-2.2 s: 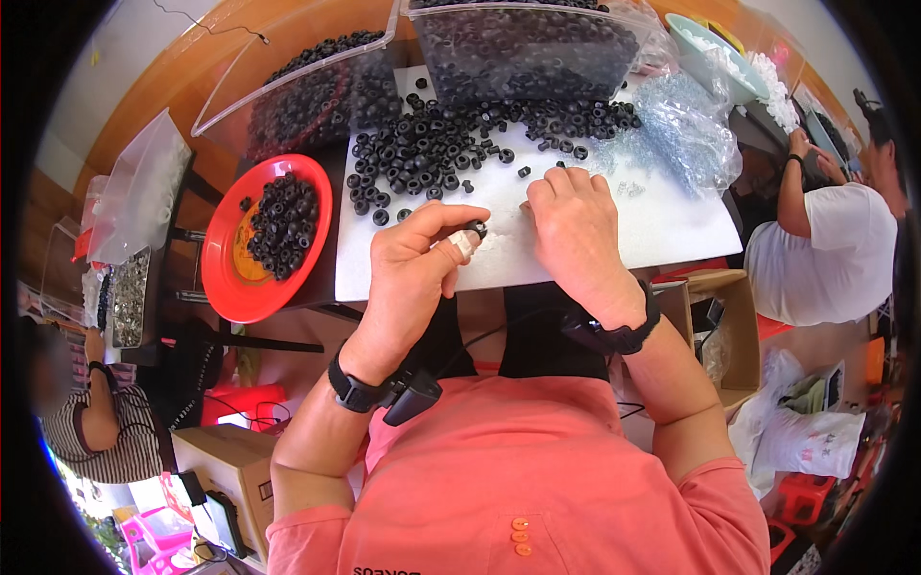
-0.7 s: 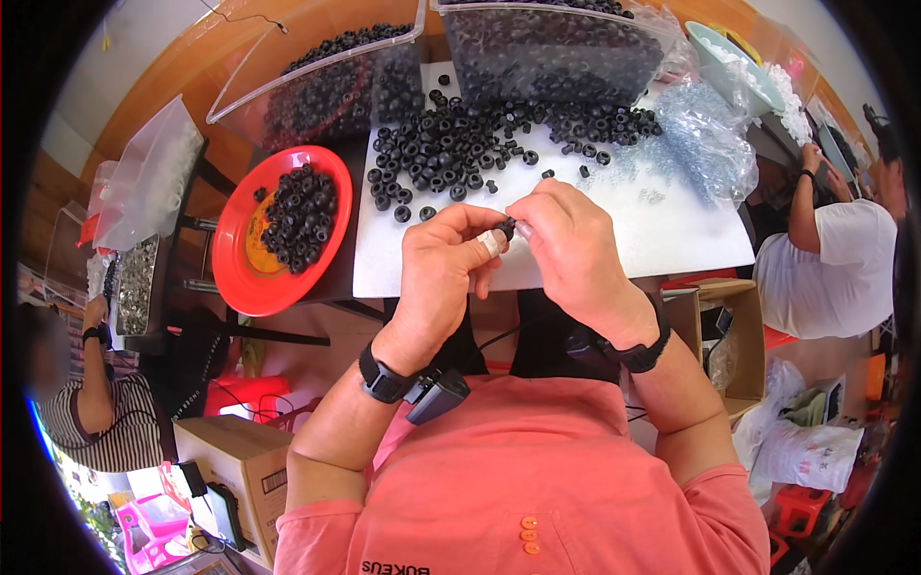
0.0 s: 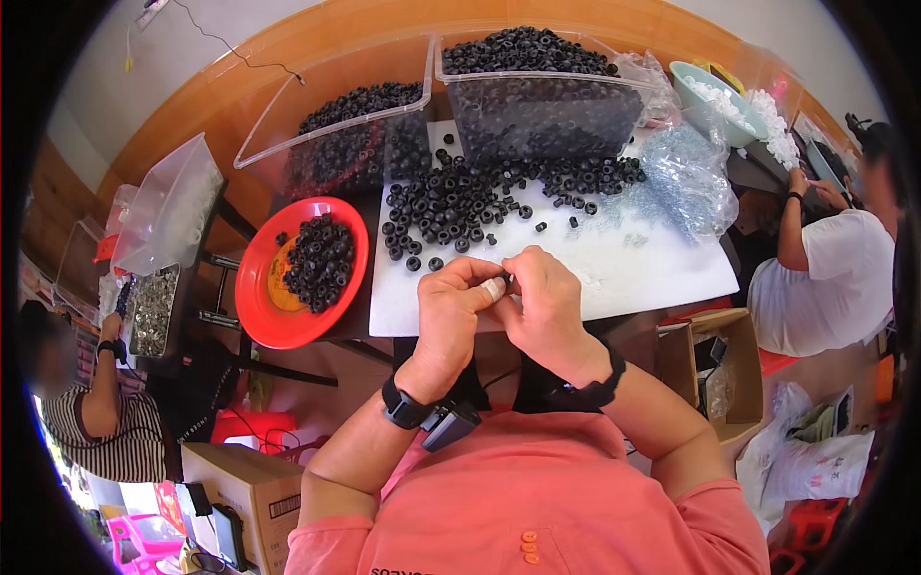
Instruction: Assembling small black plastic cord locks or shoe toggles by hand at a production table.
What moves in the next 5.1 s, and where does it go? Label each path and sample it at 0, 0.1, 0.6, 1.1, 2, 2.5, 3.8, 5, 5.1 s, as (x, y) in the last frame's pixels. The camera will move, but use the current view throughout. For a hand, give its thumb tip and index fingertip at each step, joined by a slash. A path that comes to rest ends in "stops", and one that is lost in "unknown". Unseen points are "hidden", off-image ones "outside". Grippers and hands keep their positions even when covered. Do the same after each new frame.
black ring-shaped cord lock housing: (435, 264) (435, 264) (435, 264) (435, 264) (435, 264) (435, 264) (435, 263) (494, 287) (496, 289)
tiny metal spring: hidden hidden hidden hidden hidden (570, 238) (547, 270) (505, 281) (506, 281)
left hand: (500, 283)/(507, 272) (496, 279)/(505, 269) (506, 286)/(512, 292) (324, 250)/(323, 240) (560, 241)/(566, 236) (555, 234)/(557, 240) (426, 270)/(429, 256) (490, 295)/(498, 275) (493, 295)/(501, 275)
right hand: (502, 292)/(511, 276) (504, 290)/(513, 277) (501, 298)/(521, 289) (625, 234)/(625, 230) (589, 231)/(589, 223) (578, 244)/(578, 227) (555, 274)/(555, 267) (515, 283)/(516, 276) (516, 283)/(518, 274)

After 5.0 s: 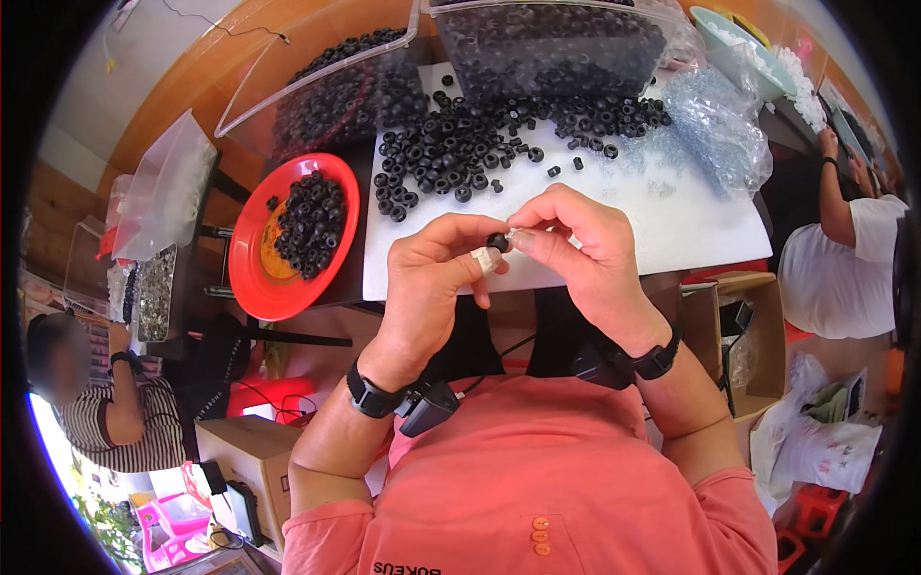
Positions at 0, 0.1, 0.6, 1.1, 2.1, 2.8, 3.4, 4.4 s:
black ring-shaped cord lock housing: (498, 241) (501, 244) (512, 240) (510, 247) (496, 237) (508, 230) (516, 234) (511, 239)
small black cord lock plunger: (554, 171) (554, 171) (554, 171) (554, 171) (568, 205) (573, 204) (529, 213) (519, 230)
left hand: (494, 250)/(502, 228) (497, 251)/(506, 228) (512, 253)/(524, 223) (506, 243)/(514, 229) (493, 244)/(504, 226) (503, 236)/(513, 217) (509, 237)/(518, 224) (507, 241)/(511, 228)
right hand: (521, 237)/(522, 228) (523, 237)/(525, 226) (531, 232)/(537, 224) (533, 255)/(520, 236) (572, 205)/(569, 200) (590, 214)/(586, 207) (531, 221)/(534, 208) (533, 230)/(535, 228)

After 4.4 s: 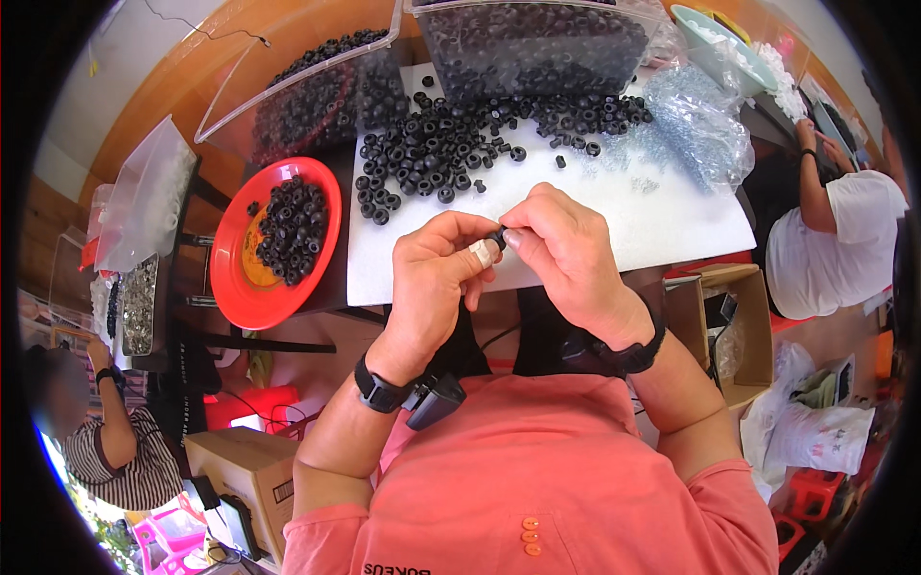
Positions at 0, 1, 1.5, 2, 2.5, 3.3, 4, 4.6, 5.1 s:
black ring-shaped cord lock housing: (497, 239) (497, 240) (498, 238) (502, 234) (496, 277) hidden hidden hidden hidden
left hand: (493, 241)/(496, 228) (496, 244)/(498, 233) (493, 239)/(495, 227) (488, 233)/(501, 235) (483, 265)/(493, 276) (443, 213)/(444, 205) (541, 201)/(560, 146) (526, 254)/(555, 222) (513, 209)/(532, 190)
right hand: (518, 229)/(521, 227) (514, 244)/(523, 233) (506, 243)/(518, 237) (501, 241)/(521, 230) (480, 284)/(507, 273) (597, 197)/(607, 193) (619, 195)/(629, 187) (611, 214)/(613, 199) (608, 207)/(613, 197)

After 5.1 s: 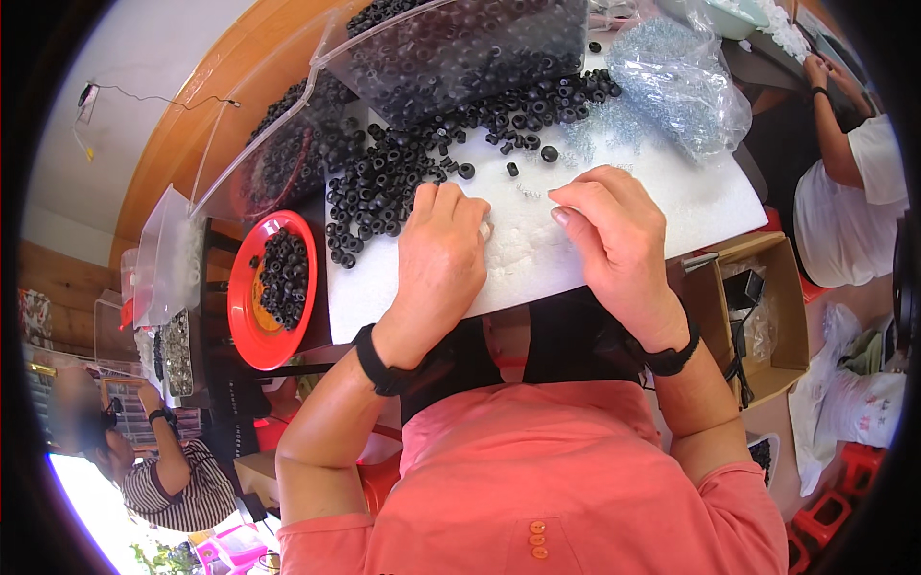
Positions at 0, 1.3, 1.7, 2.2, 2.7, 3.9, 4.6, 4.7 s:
black ring-shaped cord lock housing: (548, 154) hidden (514, 212) (505, 244) (454, 287) (434, 266) (421, 265) (421, 258)
tiny metal spring: hidden (593, 182) (585, 192) (519, 235) hidden hidden hidden hidden
left hand: (474, 228)/(487, 207) (529, 155)/(538, 149) (505, 212)/(509, 203) (497, 259)/(508, 239) (443, 288)/(454, 272) (427, 277)/(435, 257) (397, 276)/(417, 255) (399, 271)/(417, 249)
right hand: (567, 212)/(566, 202) (597, 190)/(598, 180) (592, 197)/(593, 188) (533, 242)/(535, 235) (473, 312)/(456, 291) (490, 211)/(486, 204) (481, 214)/(478, 207) (482, 215)/(479, 206)

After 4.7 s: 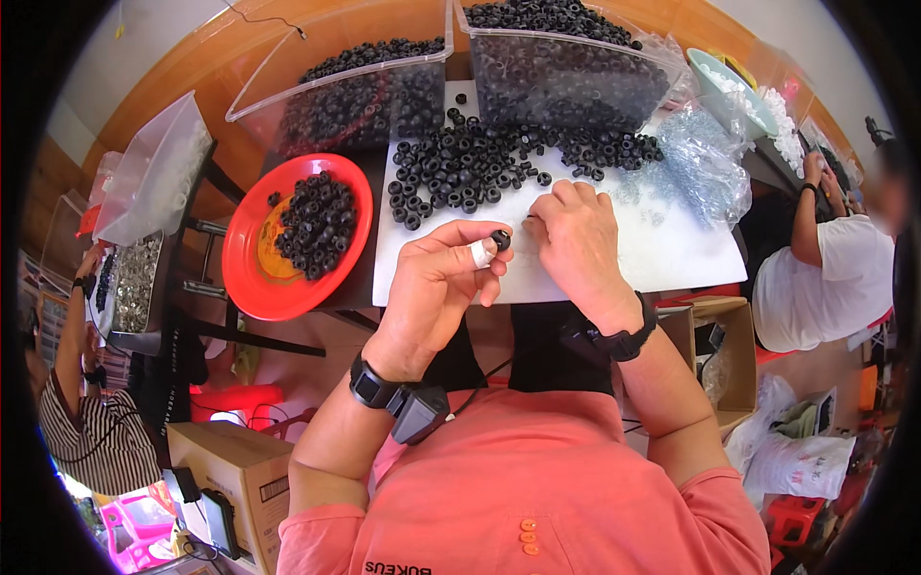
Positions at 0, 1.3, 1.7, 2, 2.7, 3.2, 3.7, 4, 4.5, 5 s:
black ring-shaped cord lock housing: (499, 240) (510, 249) (513, 251) (513, 251) (525, 261) (521, 278) hidden hidden hidden hidden
left hand: (483, 245)/(501, 230) (507, 246)/(511, 239) (507, 250)/(511, 243) (507, 249)/(510, 242) (516, 255)/(521, 249) (512, 270)/(521, 279) (332, 228)/(325, 217) (535, 232)/(540, 218) (568, 224)/(577, 216) (578, 217)/(577, 213)
right hand: (538, 222)/(540, 213) (526, 243)/(532, 241) (538, 248)/(542, 246) (534, 251)/(536, 246) (514, 271)/(539, 260) (509, 284)/(531, 276) (595, 220)/(604, 214) (598, 226)/(597, 215) (611, 218)/(613, 211) (594, 208)/(587, 204)

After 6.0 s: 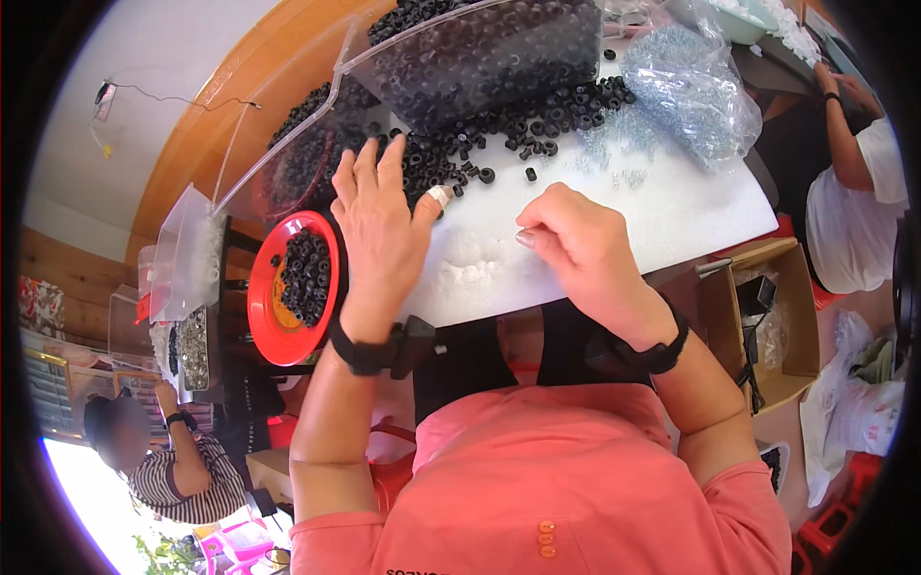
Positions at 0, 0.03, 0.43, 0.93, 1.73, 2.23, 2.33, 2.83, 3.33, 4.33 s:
black ring-shaped cord lock housing: hidden hidden hidden hidden (478, 269) (476, 255) (477, 258) (478, 255) (476, 255) (469, 253)
small black cord lock plunger: (531, 174) (531, 174) (531, 174) (531, 174) (531, 174) (531, 174) (531, 172) (535, 174) (541, 226) (462, 245)
left hand: (441, 196)/(405, 144) (439, 197)/(398, 146) (472, 235)/(441, 172) (439, 261)/(439, 236) (478, 276)/(482, 261) (469, 267)/(473, 246) (470, 266)/(475, 246) (468, 265)/(481, 244) (467, 265)/(480, 242) (461, 256)/(472, 242)
right hand: (532, 232)/(537, 225) (531, 234)/(535, 228) (545, 231)/(544, 223) (548, 222)/(548, 216) (489, 269)/(489, 261) (558, 173)/(549, 166) (558, 172)/(547, 166) (554, 175)/(547, 165) (558, 219)/(558, 218) (479, 244)/(479, 236)

